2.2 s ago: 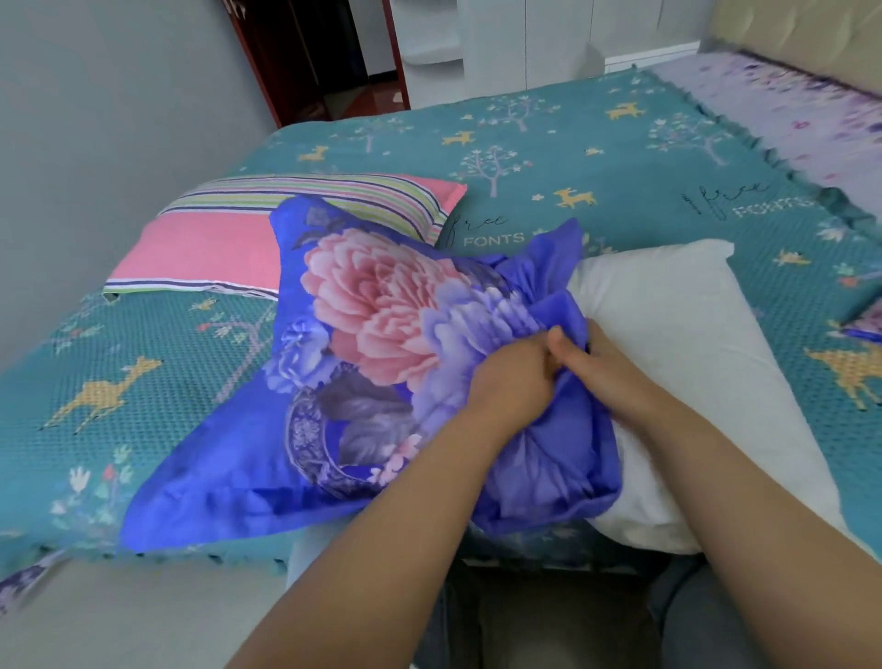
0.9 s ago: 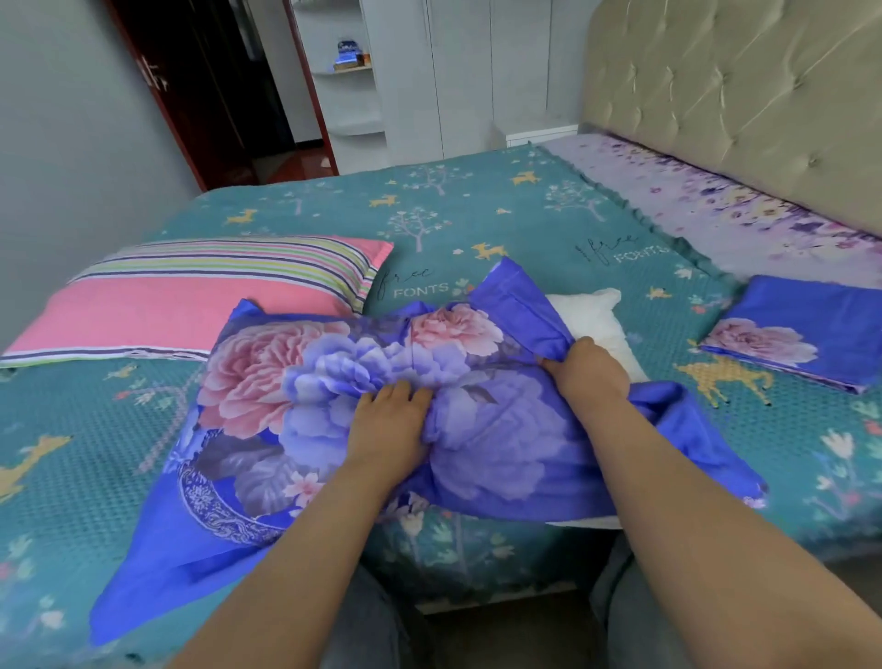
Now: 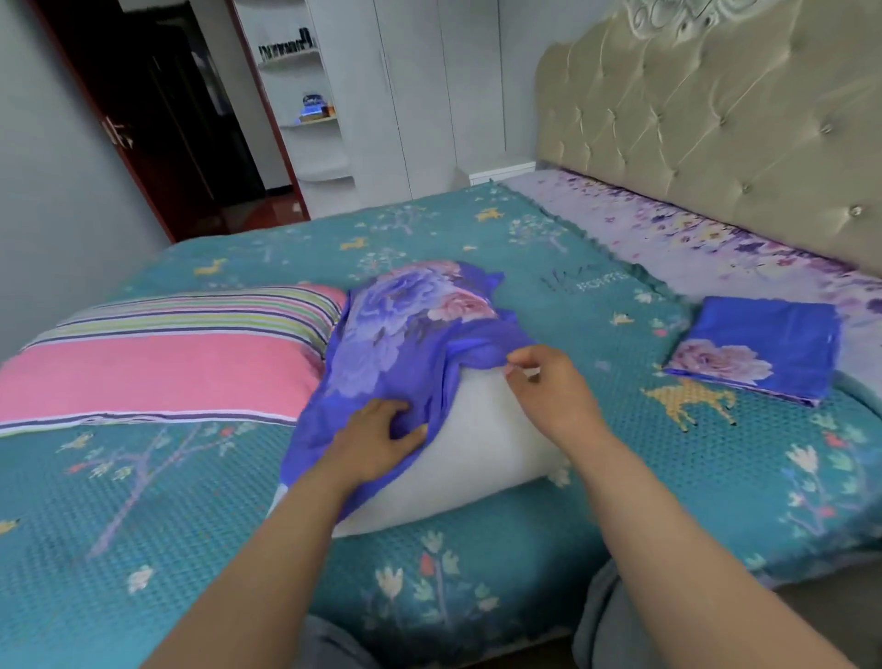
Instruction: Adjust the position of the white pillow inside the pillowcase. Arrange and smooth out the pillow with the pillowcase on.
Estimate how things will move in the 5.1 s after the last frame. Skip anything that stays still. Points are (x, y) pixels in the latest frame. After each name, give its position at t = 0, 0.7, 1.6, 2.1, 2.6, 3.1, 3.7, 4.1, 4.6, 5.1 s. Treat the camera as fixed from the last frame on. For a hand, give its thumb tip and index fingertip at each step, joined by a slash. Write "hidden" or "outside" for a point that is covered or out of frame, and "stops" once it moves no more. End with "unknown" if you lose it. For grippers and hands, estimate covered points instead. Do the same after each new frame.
blue floral pillowcase: (400, 345) (402, 369) (465, 387) (449, 380) (446, 387) (462, 385) (462, 365) (445, 391) (461, 398) (457, 390)
white pillow: (469, 441) (520, 434) (422, 494) (411, 494) (599, 440) (396, 510) (462, 378) (445, 398) (462, 397) (456, 391)
left hand: (425, 431)/(410, 411) (489, 450)/(439, 384) (404, 463)/(428, 434) (332, 444)/(341, 471) (268, 460)/(269, 491) (262, 485)/(270, 500) (255, 534)/(255, 522) (236, 524)/(233, 521) (285, 474)/(261, 447) (392, 509)/(347, 441)
right hand: (507, 370)/(502, 360) (533, 315)/(538, 332) (514, 398)/(523, 406) (480, 459)/(497, 397) (488, 523)/(501, 420) (461, 498)/(441, 464) (430, 587)/(418, 568) (541, 493)/(532, 454) (539, 553)/(533, 556) (519, 470)/(526, 468)

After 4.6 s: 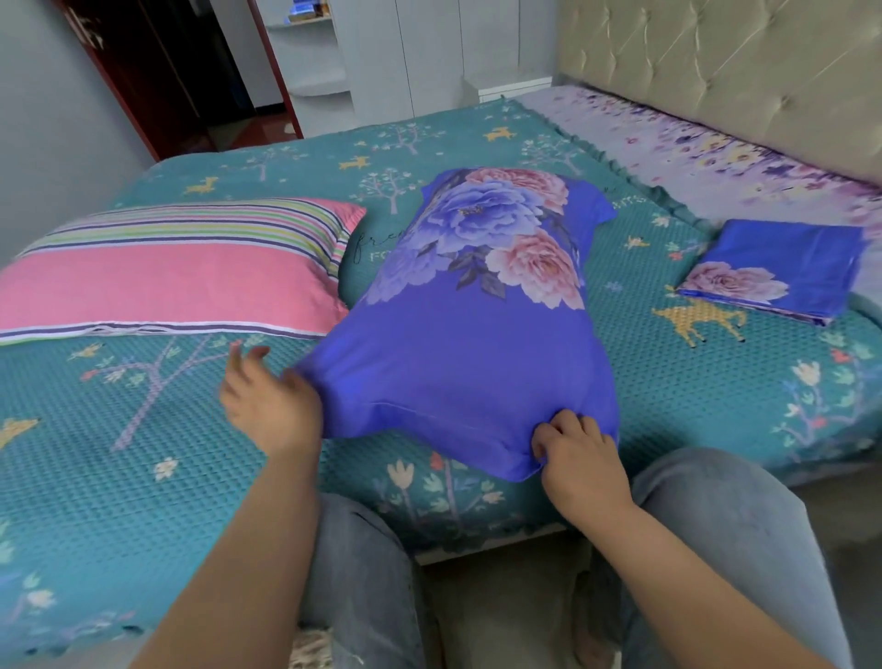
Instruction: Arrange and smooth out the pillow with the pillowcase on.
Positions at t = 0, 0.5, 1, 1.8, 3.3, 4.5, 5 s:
blue floral pillowcase: (475, 303) (471, 298) (396, 194) (460, 201) (450, 224) (456, 238) (463, 253)
white pillow: (475, 303) (470, 298) (468, 288) (455, 293) (469, 357) (477, 350) (478, 363)
left hand: (299, 372)/(274, 346) (403, 412)/(359, 347) (475, 341)/(486, 337) (325, 369)/(323, 385) (434, 269)/(418, 264) (404, 284)/(406, 271) (376, 308)/(374, 286)
right hand: (546, 449)/(538, 452) (531, 373)/(536, 374) (378, 183)/(362, 145) (550, 293)/(571, 321) (456, 258)/(468, 240) (532, 264)/(524, 242) (577, 279)/(596, 265)

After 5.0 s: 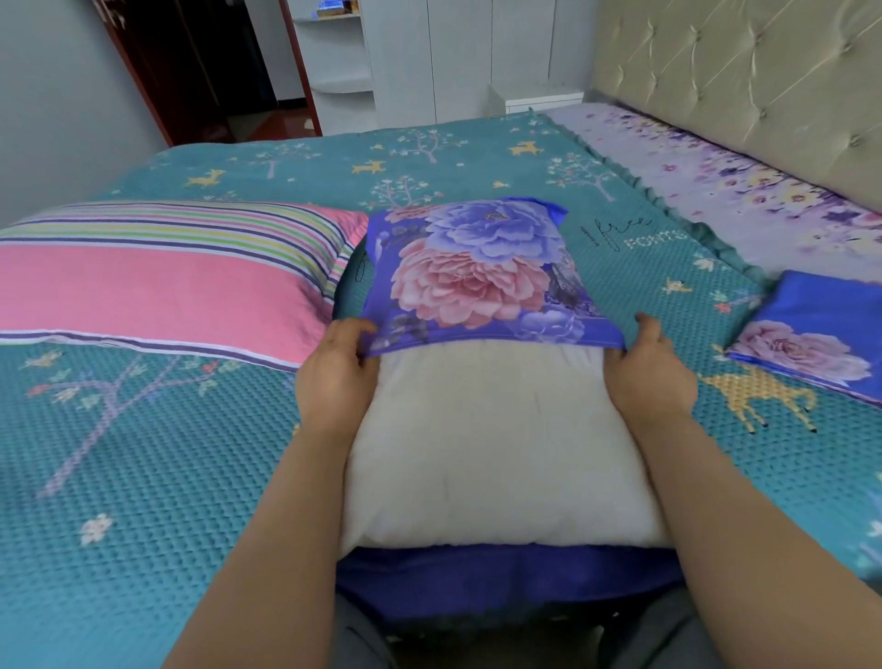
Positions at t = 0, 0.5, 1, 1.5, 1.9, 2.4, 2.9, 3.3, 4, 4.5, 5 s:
blue floral pillowcase: (480, 290) (475, 297) (459, 317) (464, 324) stops
white pillow: (489, 435) (482, 434) (502, 441) (505, 438) (504, 443) (552, 440) (555, 426) (554, 424) (548, 416) (553, 412) (496, 384)
left hand: (370, 354)/(370, 326) (332, 398)/(336, 382) (338, 440)/(342, 491) (330, 447)/(346, 457) (364, 454)/(363, 478) (424, 462)/(423, 340) (441, 366)/(432, 362) (490, 347)/(463, 345) (513, 381)/(493, 377) (554, 417)/(494, 361) (494, 433)/(490, 392)
right hand: (617, 337)/(641, 321) (629, 374)/(639, 358) (384, 526)/(405, 399) (397, 552)/(406, 419) (376, 574)/(407, 434) (453, 408)/(449, 434) (415, 469)/(497, 402) (482, 402)/(513, 414) (591, 452)/(617, 442) (615, 430)/(649, 438) (505, 371)/(509, 349)

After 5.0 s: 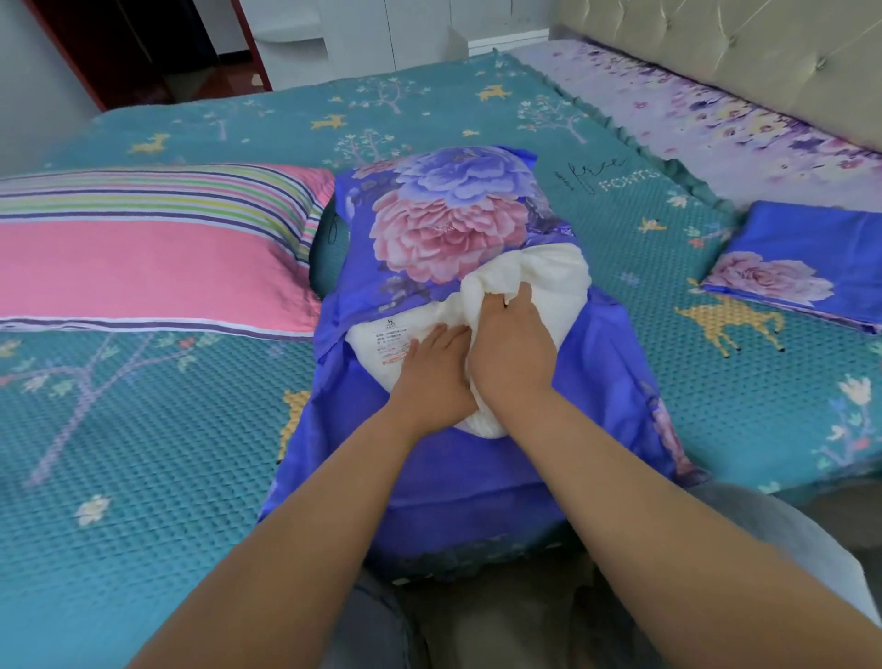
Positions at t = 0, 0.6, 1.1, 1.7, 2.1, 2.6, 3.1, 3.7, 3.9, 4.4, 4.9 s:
blue floral pillowcase: (441, 276) (441, 276) (441, 276) (462, 359) (450, 351) (448, 351) (460, 339) (478, 307) (482, 301) (483, 326) (487, 343)
white pillow: (482, 331) (476, 349) (481, 337) (470, 262) (468, 250) (463, 245) (482, 257) (485, 228) (484, 259) (470, 274) (481, 289)
left hand: (484, 378)/(477, 340) (474, 456)/(465, 329) (471, 401)/(482, 308) (451, 286)/(460, 205) (451, 263)/(463, 204) (442, 249)/(446, 190) (457, 296)/(462, 233) (489, 330)/(477, 264) (530, 359)/(500, 308) (439, 329)/(437, 324) (477, 372)/(442, 392)
right hand: (491, 316)/(494, 295) (461, 344)/(442, 343) (485, 329)/(456, 318) (468, 380)/(466, 353) (482, 344)/(477, 333) (458, 347)/(471, 332) (493, 310)/(468, 304) (507, 260)/(484, 224) (497, 260)/(484, 246) (502, 295)/(504, 293) (524, 315)/(509, 292)

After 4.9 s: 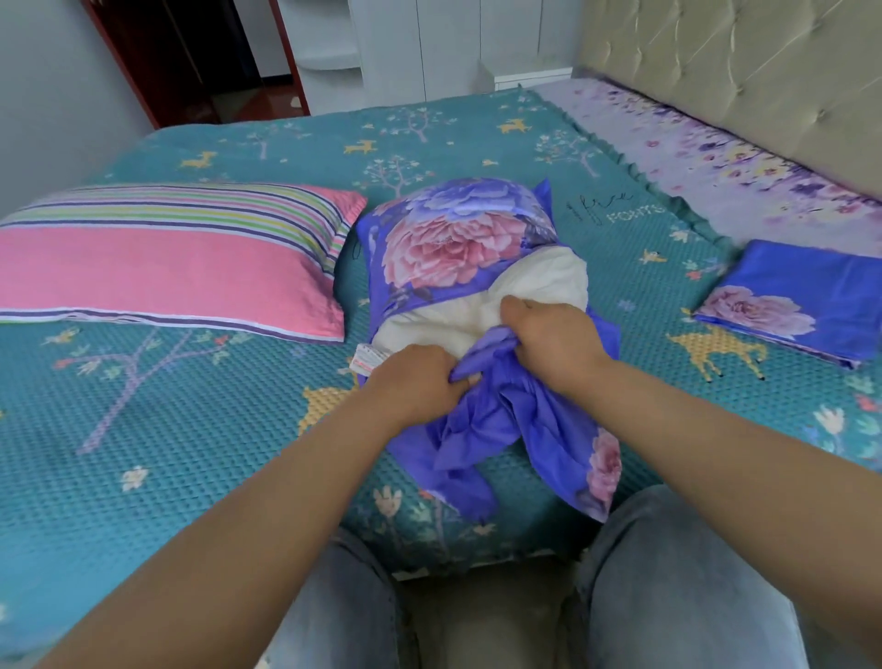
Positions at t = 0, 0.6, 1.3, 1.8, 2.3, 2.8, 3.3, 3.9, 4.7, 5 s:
blue floral pillowcase: (482, 352) (463, 363) (472, 342) (469, 363) (488, 384) (495, 389) (501, 382) (502, 383) (505, 406) (500, 401)
white pillow: (482, 306) (484, 314) (481, 302) (494, 315) (501, 355) (512, 352) (515, 361) (492, 343) (507, 363) (505, 357)
left hand: (475, 378)/(443, 393) (416, 378)/(399, 372) (381, 314)/(402, 280) (558, 398)/(543, 330) (586, 427)/(545, 401) (585, 456)/(564, 390) (585, 490)/(561, 441) (547, 394)/(521, 392) (559, 417)/(568, 427) (555, 412)/(541, 420)
right hand: (519, 330)/(507, 310) (518, 365)/(519, 340) (508, 340)/(528, 327) (536, 371)/(567, 354) (596, 392)/(585, 355) (596, 417)/(579, 391) (610, 442)/(592, 423) (579, 367)/(576, 342) (582, 480)/(606, 484) (543, 478)/(529, 462)

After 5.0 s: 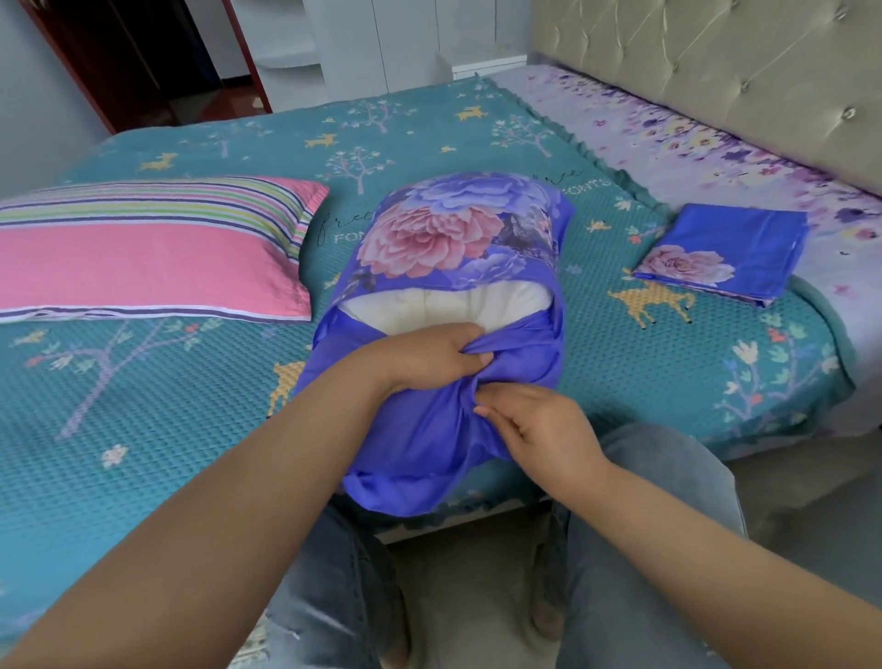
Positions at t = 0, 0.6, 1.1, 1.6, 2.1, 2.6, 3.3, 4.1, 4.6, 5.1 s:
blue floral pillowcase: (441, 345) (444, 337) (449, 341) (446, 342) (436, 293) (420, 301) (419, 302) (426, 299) (425, 292) (417, 285)
white pillow: (444, 306) (459, 315) (470, 314) (447, 309) (439, 268) (431, 265) (426, 257) (433, 257) (437, 255) (490, 236)
left hand: (490, 351)/(481, 362) (429, 341)/(443, 333) (460, 340)/(448, 334) (344, 323)/(301, 327) (363, 316)/(349, 329) (381, 387)/(355, 365) (357, 381)/(337, 389) (386, 346)/(375, 338) (356, 336)/(371, 327) (377, 342)/(373, 332)
right hand: (480, 406)/(471, 397) (458, 460)/(479, 405) (500, 396)/(556, 432) (496, 351)/(506, 332) (515, 254)/(557, 200) (410, 369)/(407, 343) (385, 335)/(400, 331) (413, 310)/(429, 335) (420, 308)/(425, 299) (407, 209)/(408, 218)

